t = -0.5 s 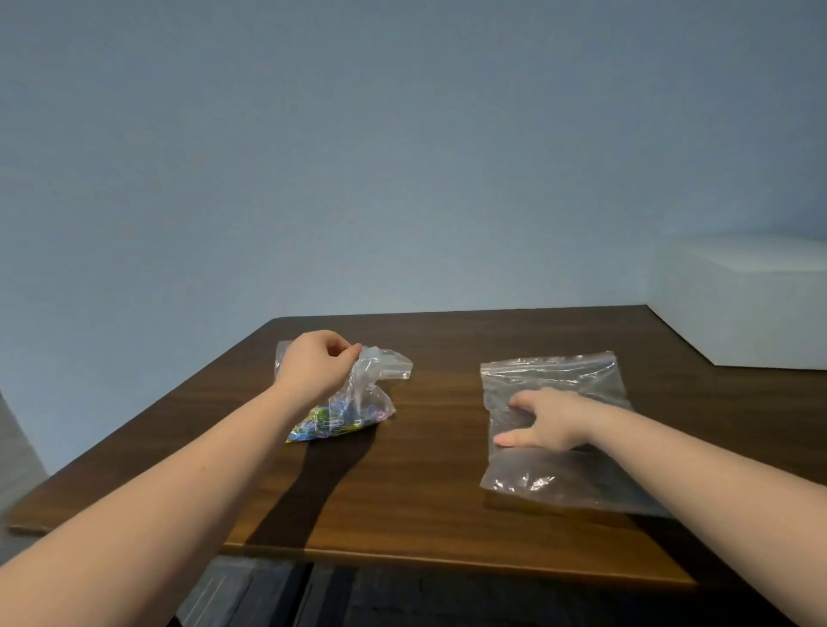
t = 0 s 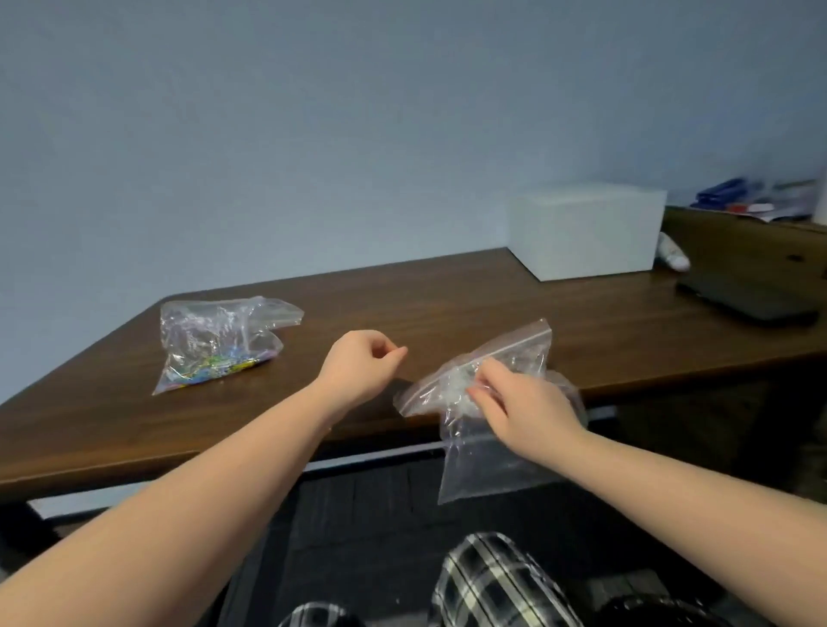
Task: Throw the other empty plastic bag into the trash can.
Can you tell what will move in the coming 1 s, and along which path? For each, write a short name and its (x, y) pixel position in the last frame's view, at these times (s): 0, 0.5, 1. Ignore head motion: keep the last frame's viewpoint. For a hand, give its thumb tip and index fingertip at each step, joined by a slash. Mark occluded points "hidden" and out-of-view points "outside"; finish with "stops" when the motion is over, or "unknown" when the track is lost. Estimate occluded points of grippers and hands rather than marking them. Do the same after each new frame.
empty clear zip plastic bag: (498, 416) outside outside
left hand: (406, 343)/(402, 363) (601, 446)/(592, 458) outside
right hand: (470, 386)/(484, 395) (656, 596)/(676, 596) outside

